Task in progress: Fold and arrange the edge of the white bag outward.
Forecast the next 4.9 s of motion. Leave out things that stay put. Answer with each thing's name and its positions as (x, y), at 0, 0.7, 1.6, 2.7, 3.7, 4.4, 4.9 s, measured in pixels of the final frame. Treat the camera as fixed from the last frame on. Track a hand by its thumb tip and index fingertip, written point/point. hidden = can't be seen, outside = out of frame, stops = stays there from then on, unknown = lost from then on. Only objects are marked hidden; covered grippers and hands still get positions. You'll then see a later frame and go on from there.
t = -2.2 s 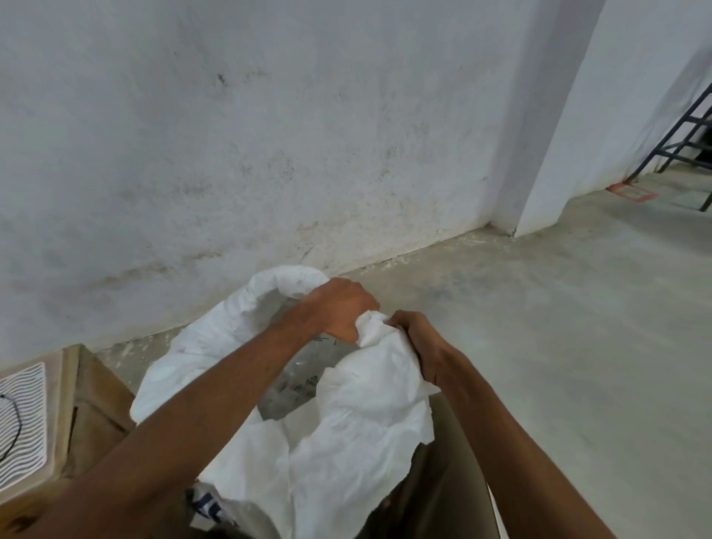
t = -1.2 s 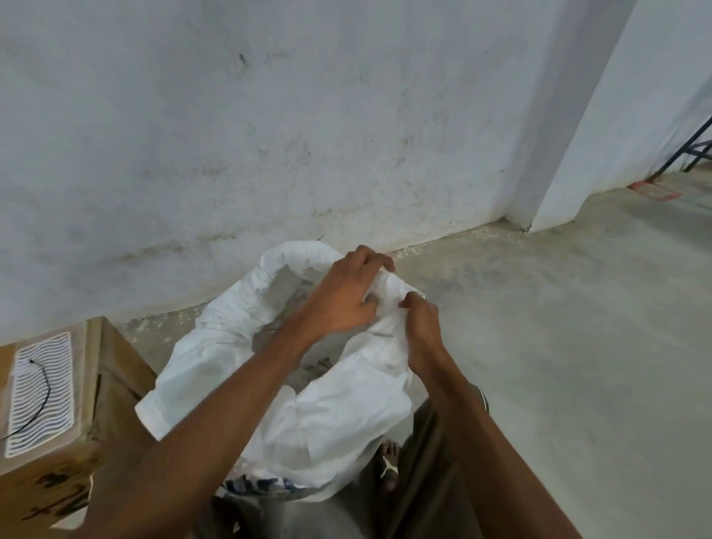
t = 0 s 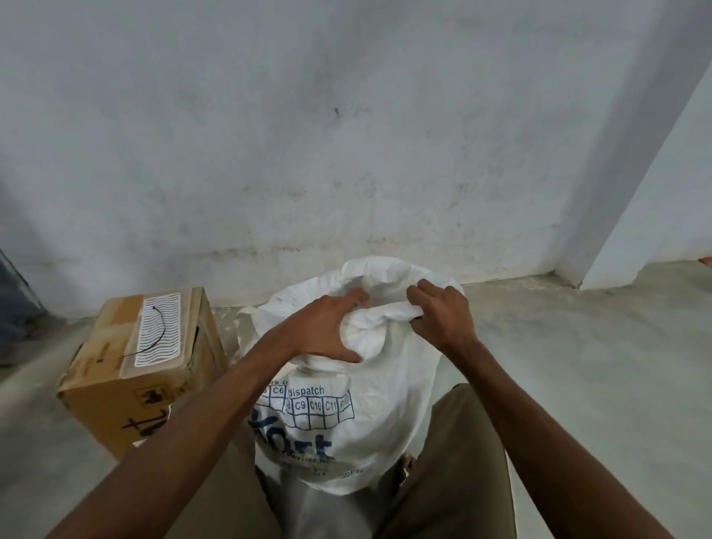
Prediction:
white woven sack with blue print: (347, 372) (341, 366) (335, 366) (338, 366) (344, 367) (343, 359) (334, 359)
left hand: (361, 356)/(369, 308) (342, 333)/(345, 304) (310, 318)/(316, 327) (316, 348)/(328, 319) (319, 351)/(327, 336) (286, 342)/(285, 334) (256, 332)/(233, 347)
right hand: (426, 316)/(421, 309) (369, 332)/(365, 311) (333, 354)/(340, 319) (400, 349)/(387, 329) (353, 363)/(359, 326) (326, 366)/(327, 324) (312, 367)/(302, 346)

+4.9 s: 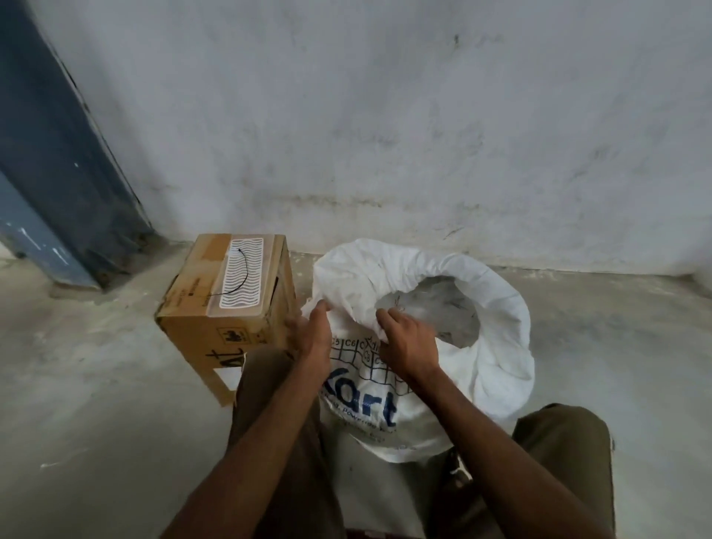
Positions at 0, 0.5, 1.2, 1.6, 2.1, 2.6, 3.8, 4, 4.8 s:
left hand: (337, 301)/(312, 309) (336, 307)/(357, 298) (353, 299)/(331, 308) (322, 307)/(344, 315) (352, 303)/(321, 314) (316, 325)/(332, 327) (342, 325)/(337, 328) (348, 340)/(324, 324) (345, 334)/(328, 308)
right hand: (391, 350)/(384, 325) (355, 334)/(382, 313) (377, 350)/(366, 337) (342, 350)/(365, 327) (343, 365)/(351, 356) (329, 373)/(354, 354) (375, 330)/(348, 288) (357, 320)/(333, 300) (361, 307)/(354, 296)

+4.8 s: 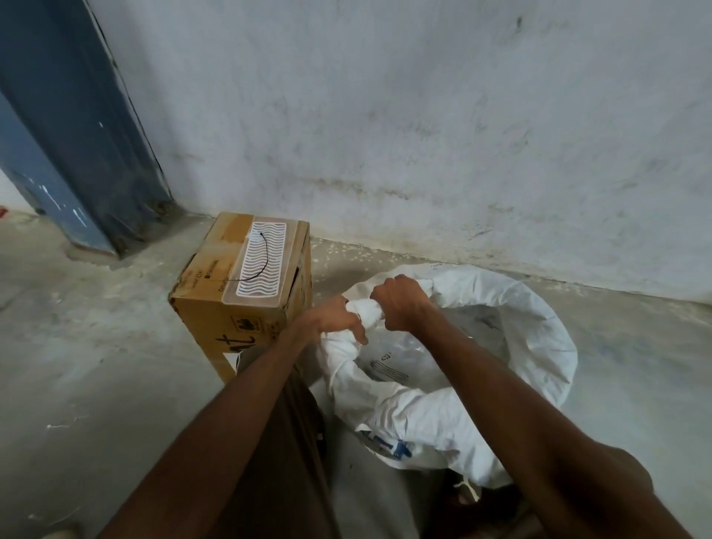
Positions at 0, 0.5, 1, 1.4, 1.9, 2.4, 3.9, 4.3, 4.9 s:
left hand: (366, 341)/(349, 309) (364, 328)/(360, 311) (368, 320)/(358, 284) (362, 304)/(361, 291) (399, 322)/(388, 272) (383, 295)/(378, 288) (429, 302)/(430, 283) (463, 301)/(467, 283) (488, 308)/(495, 296)
right hand: (385, 312)/(378, 299) (397, 311)/(378, 287) (388, 297)/(387, 291) (397, 321)/(387, 266) (413, 282)/(415, 271) (441, 308)/(432, 277) (483, 317)/(483, 299) (484, 315)/(489, 302) (495, 323)/(499, 310)

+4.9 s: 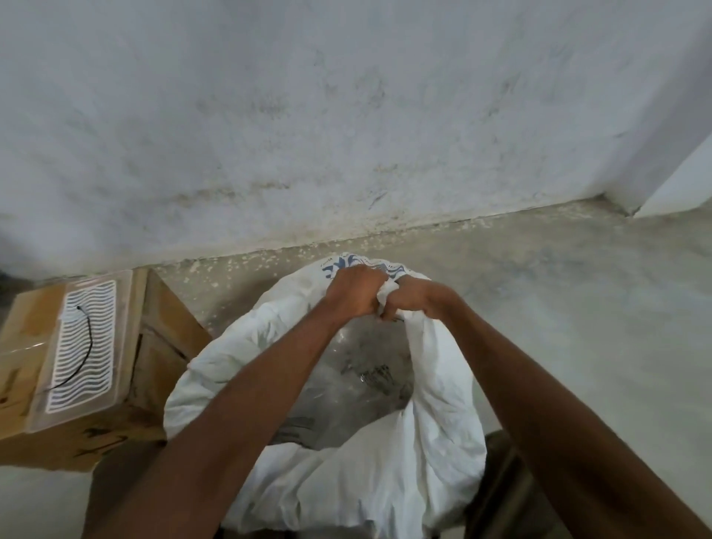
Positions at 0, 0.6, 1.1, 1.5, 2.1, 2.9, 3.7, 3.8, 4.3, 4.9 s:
white woven sack with blue print: (334, 400) (327, 395) (326, 391) (316, 392) (307, 400) (310, 414) (310, 433) (311, 430) (317, 413) (316, 414)
left hand: (374, 303)/(379, 285) (400, 315)/(401, 294) (384, 322)/(409, 295) (396, 314)/(393, 312) (404, 334)/(400, 328) (388, 445)/(388, 401) (387, 473)/(381, 402) (374, 446)/(372, 410) (367, 408)/(379, 391) (358, 420)/(356, 412)
right hand: (382, 321)/(385, 302) (394, 327)/(403, 314) (406, 351)/(407, 338) (408, 379)/(436, 356) (400, 387)/(443, 358) (423, 365)/(418, 348) (427, 415)/(420, 417) (433, 413)/(431, 418) (427, 423)/(406, 394) (400, 465)/(383, 378)

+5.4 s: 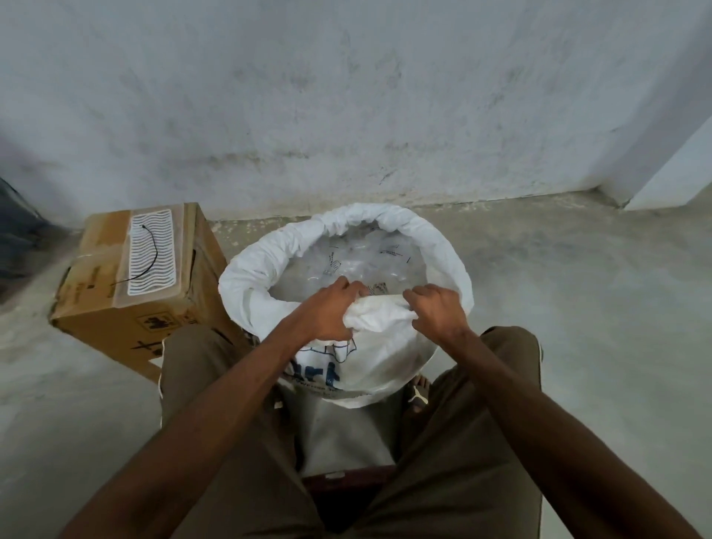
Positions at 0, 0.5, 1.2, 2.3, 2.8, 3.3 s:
left hand: (350, 336)/(363, 298) (351, 328)/(364, 313) (327, 341)/(342, 336) (330, 374)/(338, 352) (286, 333)/(292, 341) (282, 326)/(282, 333)
right hand: (428, 332)/(418, 313) (395, 329)/(390, 309) (368, 349)/(371, 317) (364, 361)/(356, 349) (359, 368)/(353, 348) (321, 364)/(331, 344)

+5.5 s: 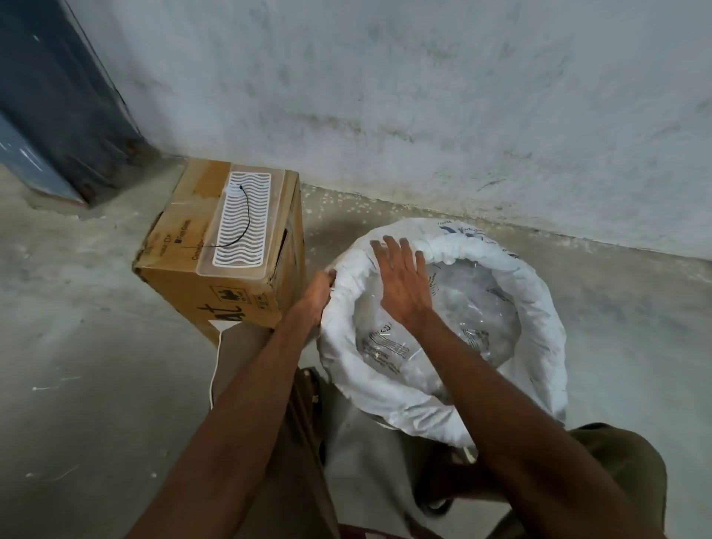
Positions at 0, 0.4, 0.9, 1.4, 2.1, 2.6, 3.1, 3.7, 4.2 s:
left hand: (338, 261)/(353, 270) (374, 282)/(344, 240) (373, 283)/(360, 266) (392, 270)/(389, 256) (429, 270)/(425, 256) (446, 271)/(457, 238) (449, 276)/(457, 249) (507, 276)/(499, 273) (535, 290)/(514, 291)
right hand: (389, 296)/(383, 249) (381, 260)/(378, 250) (412, 272)/(405, 254) (416, 273)/(409, 249) (449, 279)/(445, 259) (476, 273)/(481, 259) (502, 298)/(513, 288) (523, 314)/(531, 319) (526, 336)/(554, 338)

